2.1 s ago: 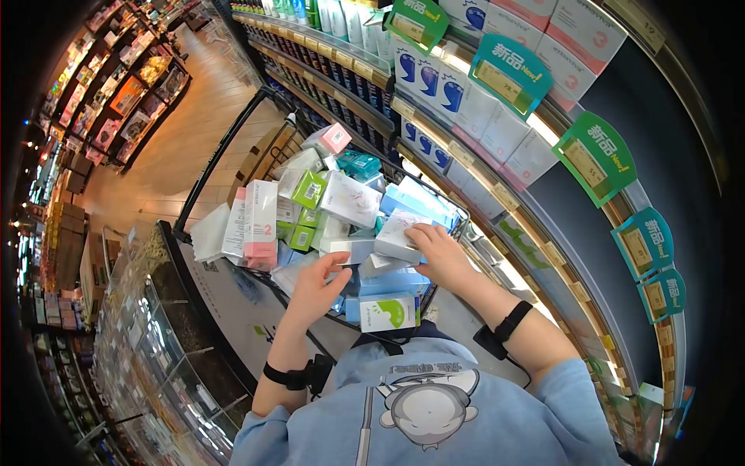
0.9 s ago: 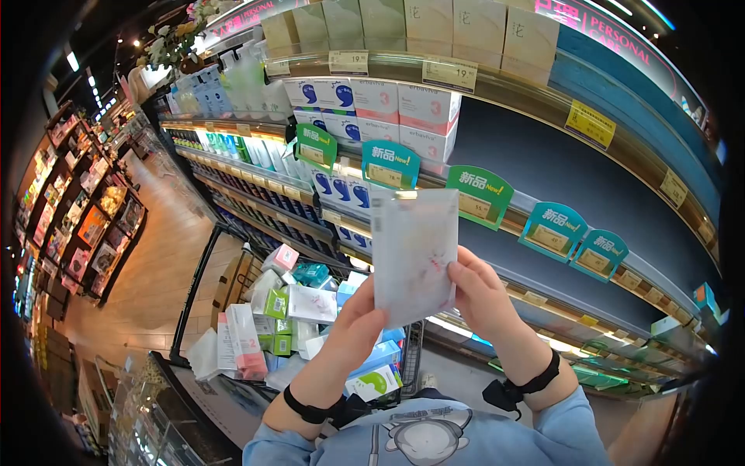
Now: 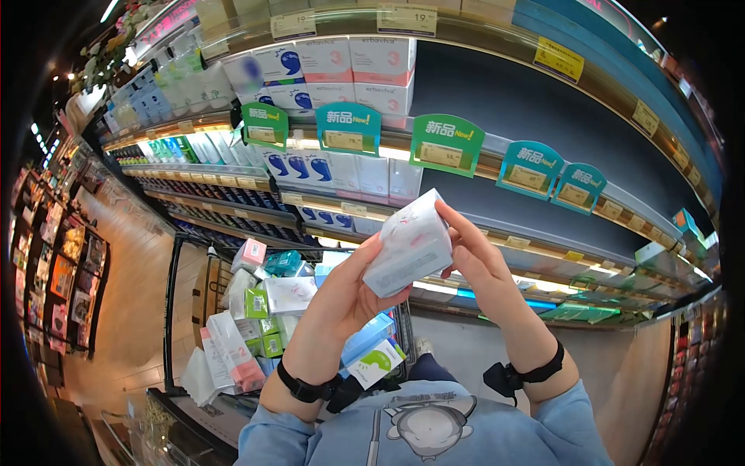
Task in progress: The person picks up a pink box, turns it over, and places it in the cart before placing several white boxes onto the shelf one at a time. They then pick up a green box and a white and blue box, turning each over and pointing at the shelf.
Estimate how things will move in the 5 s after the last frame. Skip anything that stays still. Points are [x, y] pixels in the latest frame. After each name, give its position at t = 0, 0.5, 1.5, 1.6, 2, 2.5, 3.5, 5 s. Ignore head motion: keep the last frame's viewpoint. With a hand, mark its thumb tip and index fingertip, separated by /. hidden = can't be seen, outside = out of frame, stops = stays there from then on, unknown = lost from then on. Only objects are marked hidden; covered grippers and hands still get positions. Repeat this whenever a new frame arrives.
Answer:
white floral RNW box: [409, 245] [395, 255] [406, 268] [408, 268] [427, 257] [472, 241] [497, 226] [519, 193]
left hand: [372, 242]/[398, 236] [368, 245]/[427, 266] [384, 267]/[440, 305] [387, 268]/[441, 304] [408, 259]/[470, 280] [436, 233]/[506, 252] [464, 222]/[524, 241] [417, 144]/[538, 149]
right hand: [450, 257]/[439, 208] [456, 281]/[482, 229] [457, 265]/[457, 233] [460, 266]/[459, 233] [475, 259]/[480, 221] [520, 233]/[512, 196] [545, 215]/[529, 180] [566, 227]/[567, 179]

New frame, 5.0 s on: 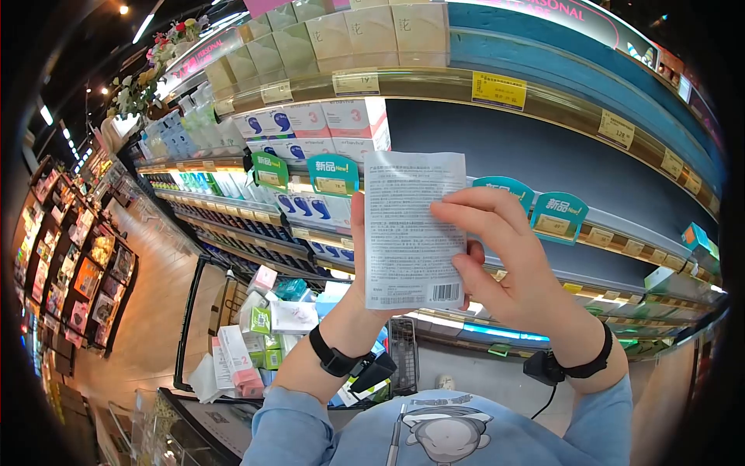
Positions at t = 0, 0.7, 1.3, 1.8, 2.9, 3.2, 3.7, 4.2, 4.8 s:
white floral RNW box: [414, 231] [545, 63] outside outside hidden hidden hidden hidden outside
white floral RNW box: hidden hidden hidden hidden [280, 334] [321, 345] [308, 361] [315, 335] [399, 308]
left hand: [340, 196]/[451, 188] [517, 114]/[478, 24] outside outside [202, 301]/[200, 290] [303, 368]/[295, 359] [326, 369]/[303, 347] [319, 349]/[304, 336] [381, 341]/[372, 316]
right hand: [466, 259]/[440, 215] [588, 114]/[565, 53] outside outside [372, 278]/[364, 275] [349, 335]/[337, 322] [341, 356]/[327, 343] [358, 320]/[356, 283] [411, 293]/[410, 266]

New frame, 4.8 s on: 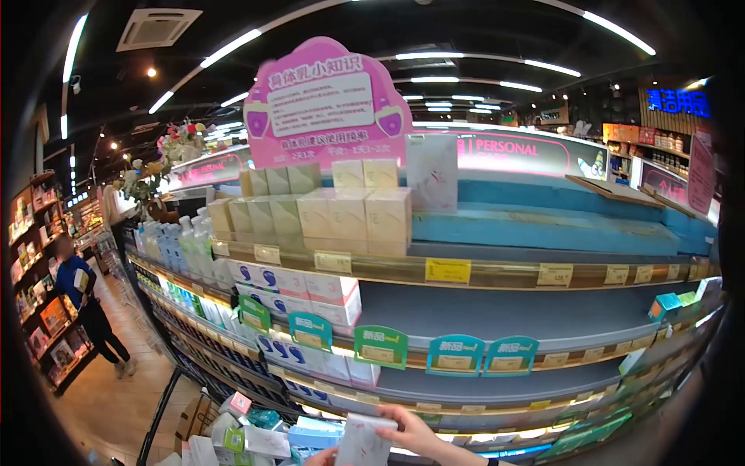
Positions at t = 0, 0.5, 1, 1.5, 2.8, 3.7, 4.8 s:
white floral RNW box: [365, 443] [373, 396] [388, 384] [503, 221] [485, 176] stops
left hand: outside/[343, 448] [365, 423]/[360, 399] [377, 420]/[370, 387] [454, 262]/[446, 213] [451, 161]/[453, 130] [450, 152]/[450, 131] [380, 294]/[386, 279]
right hand: [377, 431]/[376, 410] [400, 412]/[392, 394] [406, 417]/[408, 378] [508, 245]/[512, 210] [496, 188]/[500, 181] [498, 188]/[503, 178] [516, 173]/[525, 157]

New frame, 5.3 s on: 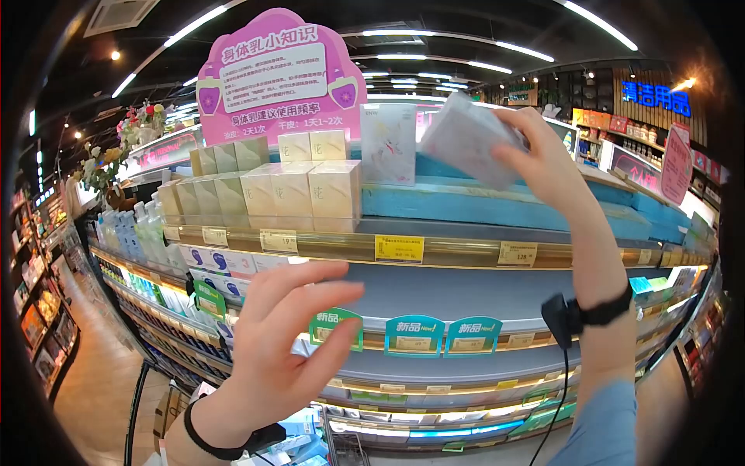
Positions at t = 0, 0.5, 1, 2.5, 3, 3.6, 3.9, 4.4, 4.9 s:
white floral RNW box: [471, 141] [417, 216] [452, 142] [447, 139] stops
left hand: [347, 326]/[352, 292] [395, 261]/[380, 230] [407, 176]/[385, 135] [182, 304]/[190, 274] outside outside outside outside [243, 445]/[235, 426]
right hand: [494, 152]/[491, 118] [502, 213]/[532, 136] [474, 160]/[470, 143] [414, 302]/[402, 291] [296, 446]/[293, 442] [236, 446]/[227, 410] [238, 444]/[224, 407] [241, 451]/[225, 412] [251, 412]/[246, 398]

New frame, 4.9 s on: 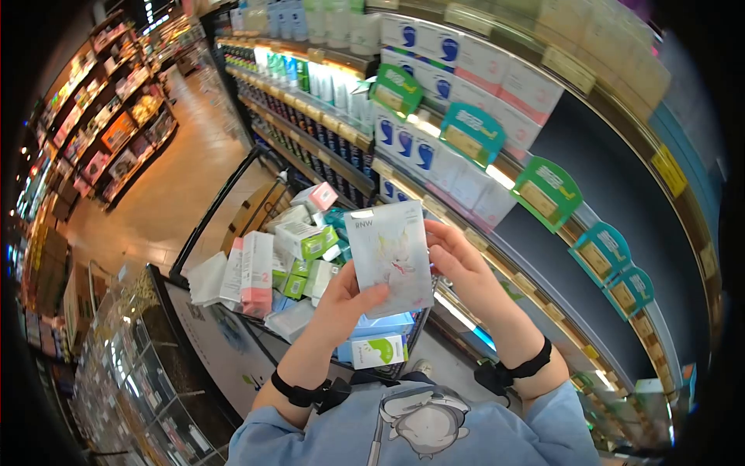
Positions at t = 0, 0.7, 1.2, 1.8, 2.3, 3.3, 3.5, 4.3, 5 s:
white floral RNW box: [390, 259] [643, 243] [695, 119] [673, 103] [669, 109] stops
white floral RNW box: [290, 319] hidden hidden hidden hidden [288, 323] [286, 325] [377, 313] [541, 294]
left hand: [383, 288]/[380, 256] [637, 246]/[644, 181] [695, 177]/[701, 160] [696, 195]/[689, 150] [702, 202]/[708, 151] [297, 345]/[273, 318] [285, 341]/[277, 317] [351, 330]/[356, 308] [494, 322]/[496, 285]
right hand: [431, 250]/[420, 225] [670, 267]/[701, 231] unknown

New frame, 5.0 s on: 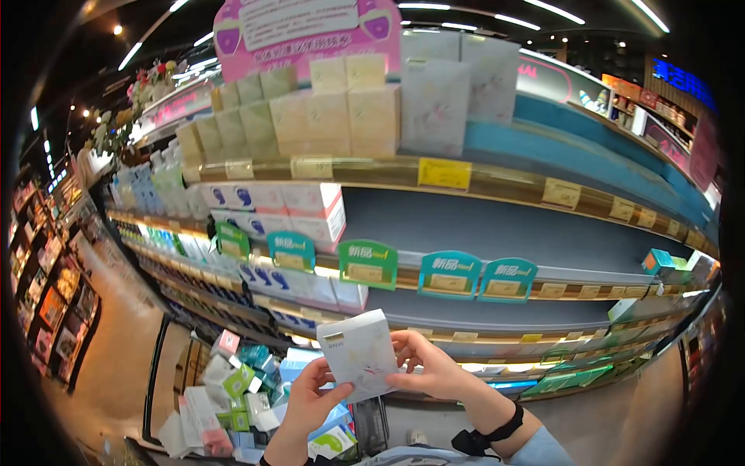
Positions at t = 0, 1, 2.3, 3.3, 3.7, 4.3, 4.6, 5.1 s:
white floral RNW box: [360, 355] [509, 105] [462, 158] hidden hidden hidden hidden hidden
green and white box: [332, 443] [332, 443] [332, 443] [311, 440] [305, 404] [329, 389] [324, 393] [316, 376]
left hand: [351, 388]/[341, 361] [460, 179]/[457, 130] [328, 341]/[329, 334] [308, 460]/[283, 440] [300, 435]/[269, 410] [319, 425]/[296, 390] [303, 417]/[279, 379] [292, 392]/[291, 372]
right hand: [387, 376]/[386, 340] [528, 118]/[534, 103] [475, 258]/[480, 248] [327, 438]/[304, 405] [319, 395]/[312, 370] [346, 383]/[336, 356] [355, 390]/[339, 358] [343, 402]/[333, 362]

